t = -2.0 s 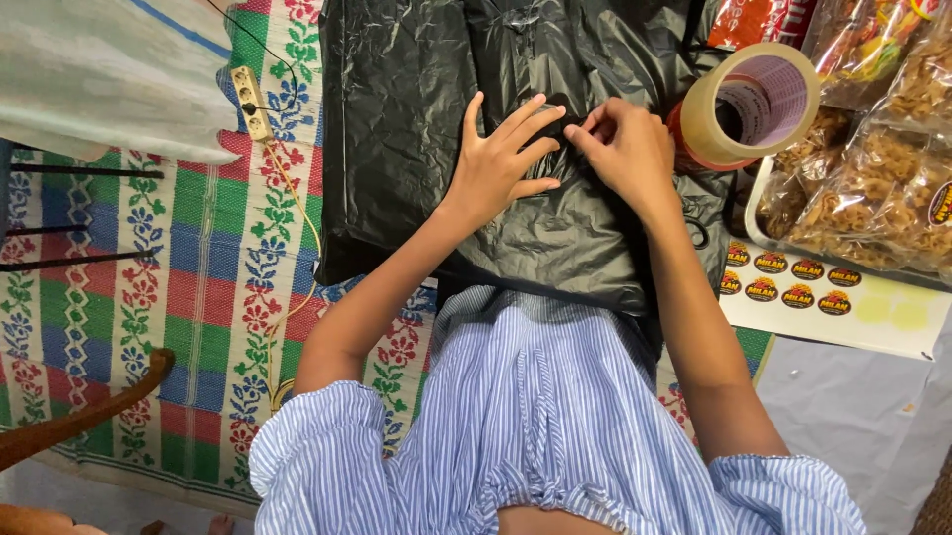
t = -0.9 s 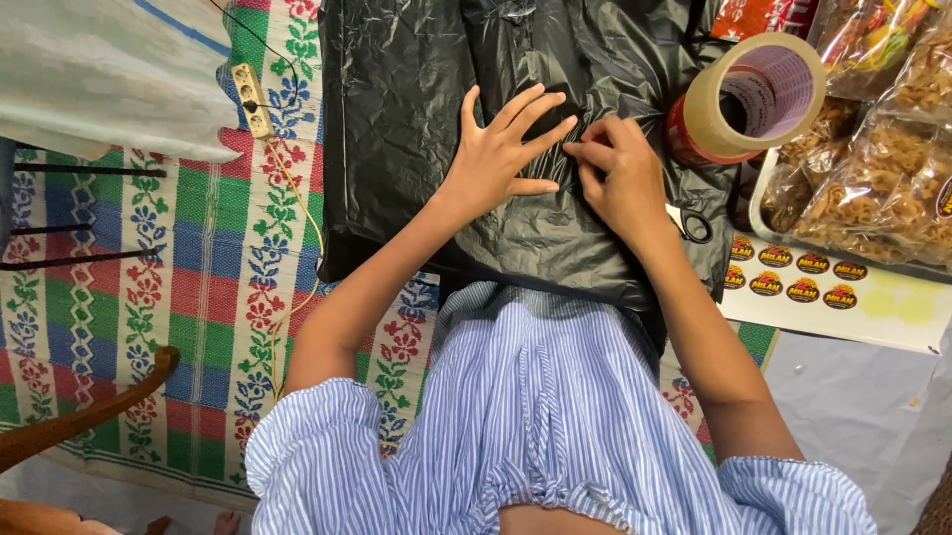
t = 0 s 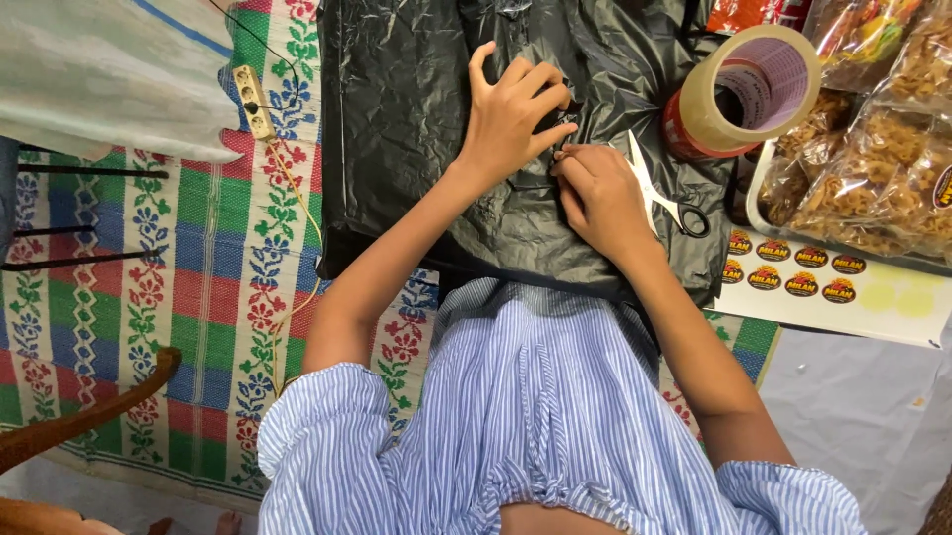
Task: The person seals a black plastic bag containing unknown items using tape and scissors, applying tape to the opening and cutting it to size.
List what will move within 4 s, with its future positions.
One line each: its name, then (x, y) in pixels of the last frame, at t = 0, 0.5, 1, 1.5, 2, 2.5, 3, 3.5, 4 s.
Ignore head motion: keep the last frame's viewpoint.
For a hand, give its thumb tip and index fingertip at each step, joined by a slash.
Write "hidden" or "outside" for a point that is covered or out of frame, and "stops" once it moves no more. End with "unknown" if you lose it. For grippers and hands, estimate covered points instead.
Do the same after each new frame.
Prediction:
black plastic-wrapped parcel: (521, 74) (521, 70) (522, 71) (517, 75) (518, 73) (525, 72) (522, 61) (508, 34) (508, 34)
clear packing tape roll: (750, 88) (750, 88) (750, 88) (750, 88) (750, 88) (750, 88) (750, 88) (749, 89) (642, 63)
left hand: (578, 120)/(562, 105) (575, 116)/(564, 118) (574, 117)/(568, 107) (565, 126)/(578, 121) (565, 123)/(587, 112) (660, 130)/(661, 131) (655, 134)/(671, 113) (643, 116)/(655, 102) (625, 130)/(589, 35)
right hand: (565, 176)/(560, 174) (566, 177)/(561, 175) (565, 174)/(553, 163) (566, 174)/(545, 152) (572, 207)/(533, 174) (570, 202)/(547, 186) (577, 214)/(558, 199) (717, 133)/(723, 124) (667, 87)/(660, 63)

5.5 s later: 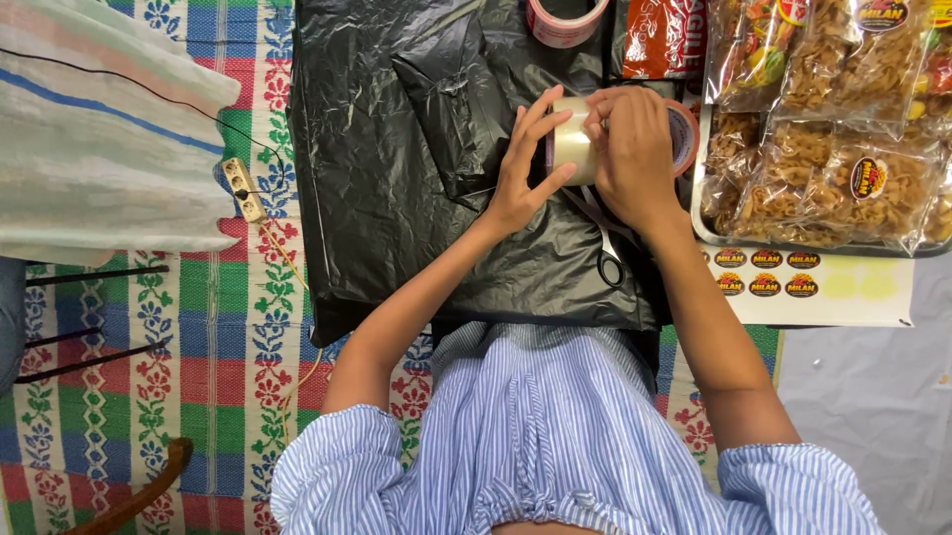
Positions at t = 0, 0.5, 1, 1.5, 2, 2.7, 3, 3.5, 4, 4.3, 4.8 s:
clear packing tape roll: (574, 141) (575, 143) (576, 143) (573, 143) (570, 143) (572, 141) (570, 142) (570, 141) (567, 140) (567, 139) (557, 151)
black-handled scissors: (602, 226) (602, 226) (602, 226) (602, 226) (602, 226) (602, 226) (602, 226) (602, 226) (602, 226) (609, 236) (608, 268)
left hand: (573, 164)/(572, 115) (573, 168)/(571, 129) (574, 168)/(564, 118) (568, 165)/(567, 130) (567, 161)/(557, 129) (563, 161)/(569, 130) (572, 168)/(571, 136) (569, 164)/(566, 134) (569, 166)/(562, 130) (573, 163)/(555, 121) (554, 158)/(529, 117)
right hand: (596, 118)/(596, 129) (600, 119)/(598, 103) (583, 121)/(589, 125) (586, 127)/(584, 138) (600, 113)/(575, 113) (588, 137)/(598, 70) (593, 127)/(603, 133) (601, 120)/(589, 118) (622, 223)/(635, 197) (619, 283)/(643, 242) (643, 305)/(640, 265)

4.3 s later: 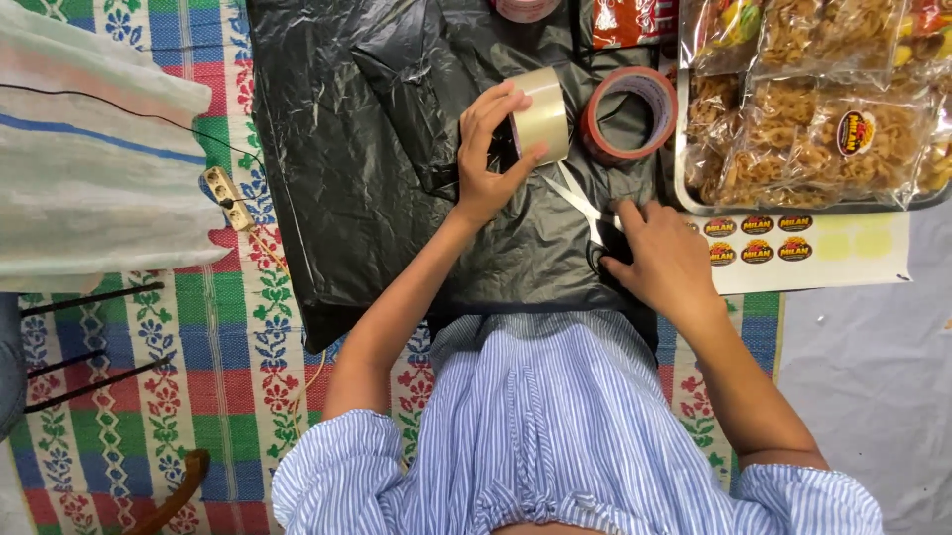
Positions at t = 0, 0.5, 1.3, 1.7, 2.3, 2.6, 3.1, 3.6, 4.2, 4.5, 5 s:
clear packing tape roll: (537, 117) (526, 131) stops
black-handled scissors: (592, 214) (592, 248) (601, 112) (589, 106) (587, 106) (588, 105) (589, 106) (592, 106) (594, 80) (629, 142) (608, 201)
left hand: (544, 143)/(519, 100) (523, 139)/(491, 98) (529, 145)/(504, 103) (531, 148)/(502, 98) (533, 149)/(498, 97) (534, 150)/(497, 97) (534, 151)/(496, 95) (534, 151)/(493, 93) (532, 146)/(479, 81) (529, 146)/(448, 75) (530, 145)/(437, 69)
right hand: (605, 262)/(626, 217) (630, 282)/(624, 242) (661, 146)/(630, 88) (646, 139)/(603, 94) (643, 131)/(604, 94) (646, 127)/(605, 94) (639, 127)/(603, 97) (648, 125)/(607, 95) (627, 131)/(629, 77) (620, 176)/(636, 163) (618, 249)/(648, 214)

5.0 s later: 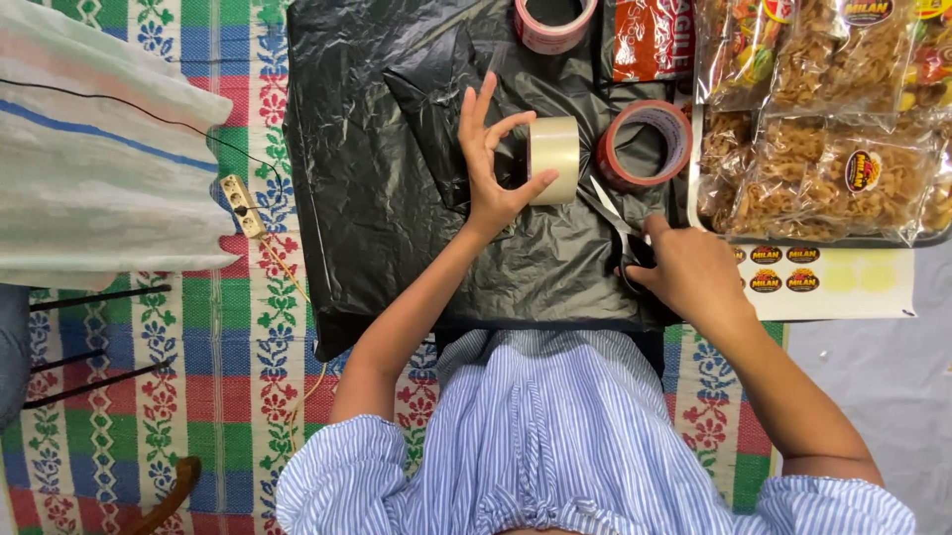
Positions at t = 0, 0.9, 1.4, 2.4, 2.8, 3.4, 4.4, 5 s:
clear packing tape roll: (552, 160) (553, 164) (552, 164) (606, 128) (670, 123) (669, 124) (660, 129) (660, 129)
left hand: (553, 169)/(471, 94) (562, 176)/(480, 91) (562, 175)/(487, 92) (508, 159)/(474, 86) (515, 159)/(501, 93) (516, 160)/(503, 94) (457, 135)/(463, 84) (437, 171)/(469, 177)
right hand: (630, 273)/(660, 240) (630, 273)/(643, 233) (627, 264)/(643, 233) (598, 179)/(599, 158) (658, 174)/(650, 150) (633, 156)/(650, 120) (532, 146)/(531, 115) (523, 211)/(505, 145)

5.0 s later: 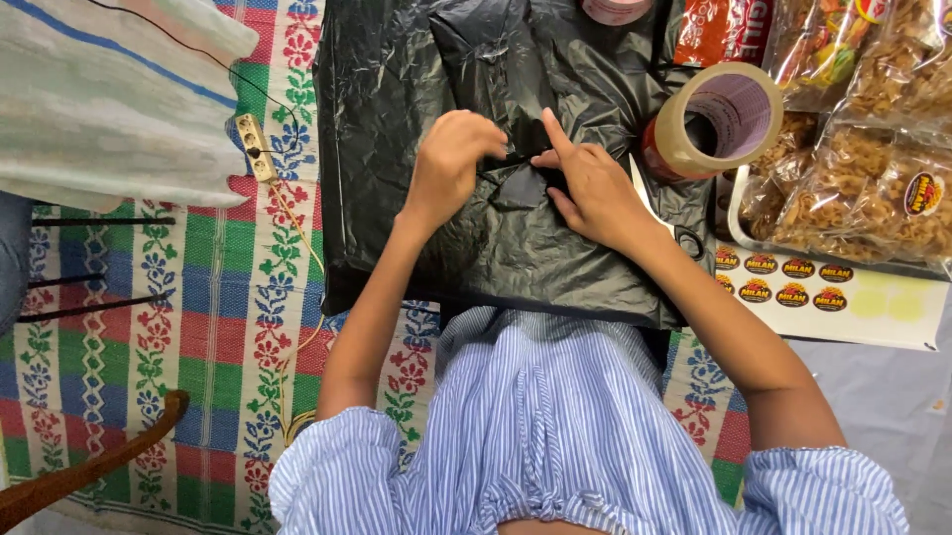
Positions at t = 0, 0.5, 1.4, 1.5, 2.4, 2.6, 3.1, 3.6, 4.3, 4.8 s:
left hand: (475, 133)/(507, 145) (495, 199)/(515, 172) (504, 145)/(500, 127) (508, 149)/(501, 121) (505, 132)/(496, 131) (505, 132)/(485, 131) (500, 132)/(490, 124) (489, 127)/(507, 124) (511, 133)/(491, 119) (512, 134)/(490, 116)
right hand: (556, 188)/(551, 115) (541, 169)/(526, 119) (529, 123)/(532, 58) (528, 123)/(533, 57) (509, 115)/(514, 36) (509, 112)/(512, 37) (510, 101)/(521, 38) (509, 96)/(520, 34) (507, 95)/(512, 32) (500, 104)/(516, 31)

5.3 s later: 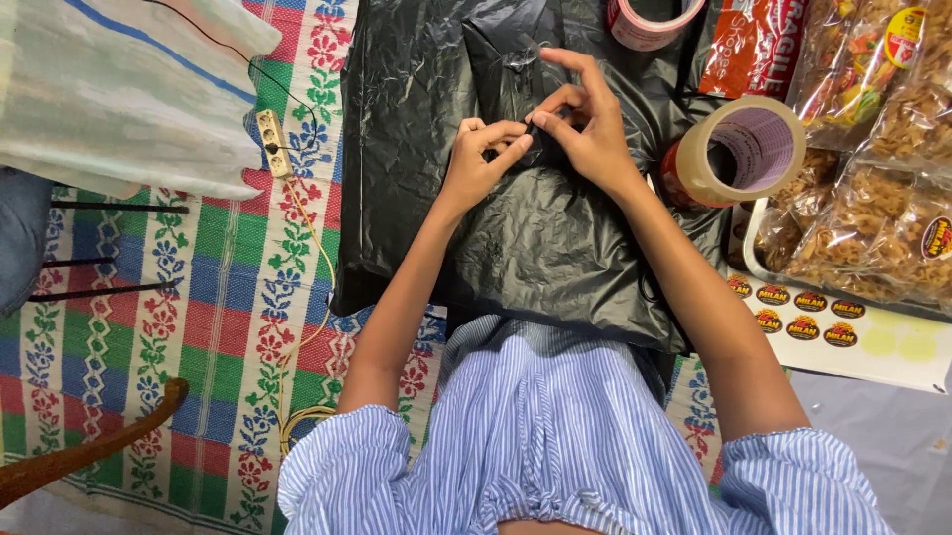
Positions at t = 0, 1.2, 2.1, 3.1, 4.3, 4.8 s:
left hand: (528, 139)/(532, 136) (534, 143)/(521, 116) (528, 136)/(532, 119) (529, 136)/(533, 107) (529, 139)/(531, 114) (528, 139)/(515, 104)
right hand: (530, 112)/(542, 55) (527, 104)/(540, 47) (532, 104)/(530, 43) (536, 114)/(543, 114) stops

